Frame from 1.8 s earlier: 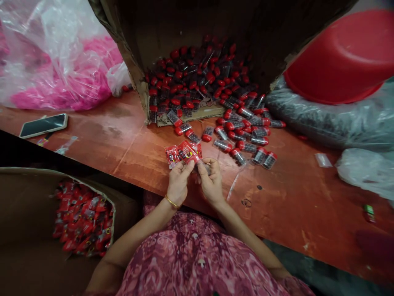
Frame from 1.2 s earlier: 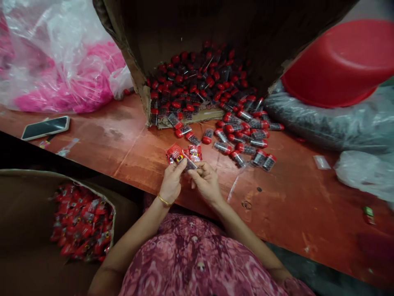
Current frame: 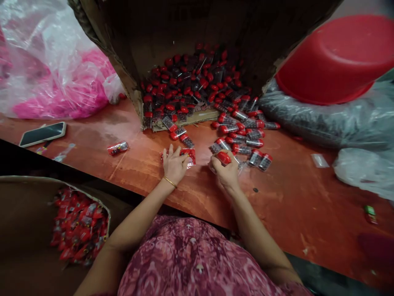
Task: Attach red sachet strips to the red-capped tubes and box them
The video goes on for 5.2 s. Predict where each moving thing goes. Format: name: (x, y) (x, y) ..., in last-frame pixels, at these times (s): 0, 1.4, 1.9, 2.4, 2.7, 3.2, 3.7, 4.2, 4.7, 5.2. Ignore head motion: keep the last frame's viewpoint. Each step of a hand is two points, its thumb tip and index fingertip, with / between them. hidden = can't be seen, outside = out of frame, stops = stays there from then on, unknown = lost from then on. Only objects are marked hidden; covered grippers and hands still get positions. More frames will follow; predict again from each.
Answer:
red-capped clear tube: (220, 154) (214, 176) (211, 181) (209, 172) (204, 170) (194, 166) (137, 149) (160, 152) stops
red printed sachet sleeve: hidden (193, 160) (196, 165) (195, 162) (193, 159) (188, 160) (136, 150) (159, 152) stops
red-capped clear tube: hidden (219, 152) (219, 152) (219, 152) (219, 152) (219, 152) (219, 152) (215, 155) (214, 159) (220, 159)
left hand: (189, 159)/(190, 157) (197, 158)/(193, 167) (203, 165)/(199, 170) (208, 172)/(203, 171) (204, 167)/(200, 167) (199, 167)/(196, 173) (133, 144)/(145, 146) (190, 160)/(191, 161) (191, 155)/(193, 155) (195, 156)/(195, 159)
right hand: (211, 156)/(215, 156) (215, 178)/(209, 177) (208, 182)/(205, 185) (208, 174)/(206, 176) (204, 173)/(203, 174) (197, 170)/(196, 173) (220, 162)/(223, 156) (214, 160)/(213, 153) (209, 163)/(206, 161) (207, 159)/(203, 165)

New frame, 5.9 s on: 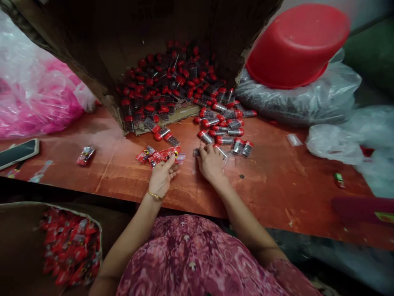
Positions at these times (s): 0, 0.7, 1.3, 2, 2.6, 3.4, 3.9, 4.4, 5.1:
red-capped clear tube: (199, 153) (208, 161) (202, 175) (201, 178) (195, 170) (185, 165) (129, 156) (94, 163) (95, 168)
red printed sachet sleeve: (175, 155) (171, 157) (179, 161) (176, 163) (179, 158) (176, 157) (127, 154) (94, 162) (95, 166)
left hand: (177, 154)/(175, 159) (173, 156)/(174, 161) (183, 161)/(183, 164) (180, 160)/(182, 164) (188, 165)/(184, 160) (186, 162)/(183, 163) (139, 157)/(137, 160) (109, 162)/(91, 158) (177, 154)/(177, 152)
right hand: (198, 155)/(198, 150) (209, 167)/(215, 158) (199, 180)/(196, 174) (199, 180)/(196, 178) (191, 173)/(189, 171) (185, 172)/(184, 169) (205, 180)/(205, 172) unknown

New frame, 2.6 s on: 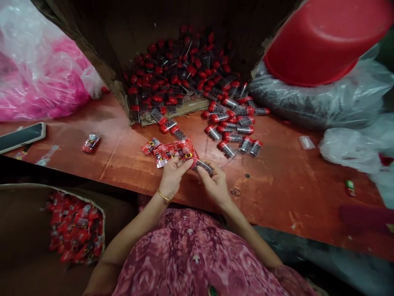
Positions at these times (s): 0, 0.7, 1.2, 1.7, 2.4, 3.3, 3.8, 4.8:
red-capped clear tube: (202, 165) (192, 159) (135, 146) (99, 150) (100, 156) stops
red printed sachet sleeve: (188, 151) (183, 150) (132, 144) (99, 149) (100, 154) stops
red-capped clear tube: (226, 149) (226, 149) (226, 149) (226, 149) (226, 149) (225, 143) (213, 162) (205, 163)
left hand: (196, 160)/(191, 155) (194, 157)/(190, 157) (145, 148)/(143, 150) (114, 151)/(96, 145) (183, 148)/(183, 145) (194, 149)/(189, 152) (188, 149)/(188, 153) (201, 156)/(192, 151)
right hand: (198, 168)/(196, 165) (192, 167)/(190, 163) (210, 176)/(210, 168) unknown

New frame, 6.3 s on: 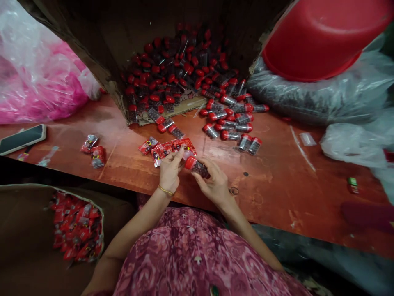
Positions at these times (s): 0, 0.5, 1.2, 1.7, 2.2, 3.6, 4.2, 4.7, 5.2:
red-capped clear tube: (198, 167) (199, 162) (190, 159) (184, 161) (181, 161) (199, 163) (197, 164) (198, 166) (208, 158)
red printed sachet sleeve: (186, 149) (185, 150) (181, 150) (176, 150) (175, 150) (176, 138) (189, 128) (184, 137) (185, 147)
left hand: (186, 148)/(181, 156) (188, 151)/(184, 158) (193, 154)/(191, 155) (189, 153)/(189, 154) (186, 154)/(188, 153) (178, 134)/(181, 143) (198, 127)/(198, 129) (188, 130)/(189, 130) (189, 140)/(189, 144)
right hand: (196, 173)/(196, 159) (195, 168)/(197, 157) (198, 164)/(195, 163) (191, 165)/(190, 164) (188, 166)/(188, 165) (205, 167)/(204, 165) (205, 170)/(201, 166) (205, 168)/(202, 165) (208, 163)/(208, 158)

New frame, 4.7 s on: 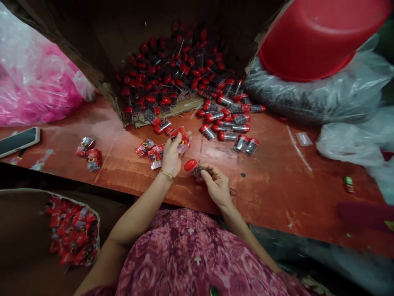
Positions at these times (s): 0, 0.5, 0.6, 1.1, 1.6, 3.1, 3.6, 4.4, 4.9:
red-capped clear tube: (195, 169) (205, 160) (207, 160) (209, 157) (210, 155) (208, 169) (204, 168) (198, 167) (200, 166)
red printed sachet sleeve: (180, 139) (182, 149) (183, 150) (195, 154) (196, 155) (188, 158) (188, 158) (185, 151) (187, 151)
left hand: (184, 132)/(185, 132) (185, 143)/(186, 146) (188, 144)/(187, 148) (200, 150)/(197, 155) (197, 152)/(197, 164) (186, 148)/(188, 155) (189, 150)/(187, 156) (193, 154)/(193, 158) (194, 156)/(195, 159)
right hand: (202, 171)/(199, 167) (205, 165)/(205, 159) (205, 164)/(208, 155) (203, 162)/(198, 156) (204, 160)/(199, 156) (208, 177)/(207, 163) (203, 175)/(201, 160) (197, 173)/(198, 159) (196, 172)/(199, 157)

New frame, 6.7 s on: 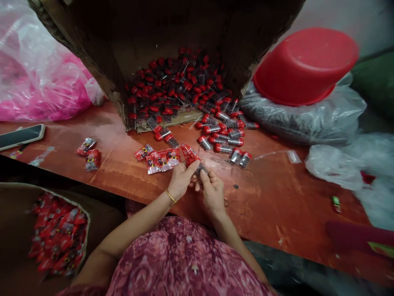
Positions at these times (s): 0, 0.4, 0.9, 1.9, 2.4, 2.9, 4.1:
red-capped clear tube: (195, 163) (201, 162) (200, 164) (106, 153) (101, 156) stops
red printed sachet sleeve: (190, 155) (197, 155) (197, 159) (105, 152) (100, 157) stops
red-capped clear tube: (236, 156) (236, 156) (236, 156) (215, 160) (207, 161) (204, 161) (207, 161)
red-capped clear tube: (205, 143) (205, 143) (205, 143) (205, 143) (188, 153) stops
red-capped clear tube: (223, 148) (223, 148) (223, 148) (223, 148) (189, 139) stops
red printed sachet sleeve: hidden hidden hidden hidden (174, 156) (174, 158) (181, 160)
left hand: (200, 160)/(201, 167) (202, 160)/(208, 165) (209, 164)/(209, 167) (102, 148)/(119, 153) (176, 160)/(177, 156) (174, 158)/(175, 154) (184, 157)/(182, 162)
right hand: (201, 171)/(197, 172) (207, 171)/(202, 174) (204, 172)/(200, 170) (223, 153)/(231, 150) (201, 166)/(207, 156) (184, 162)/(181, 161) (200, 161)/(208, 160)

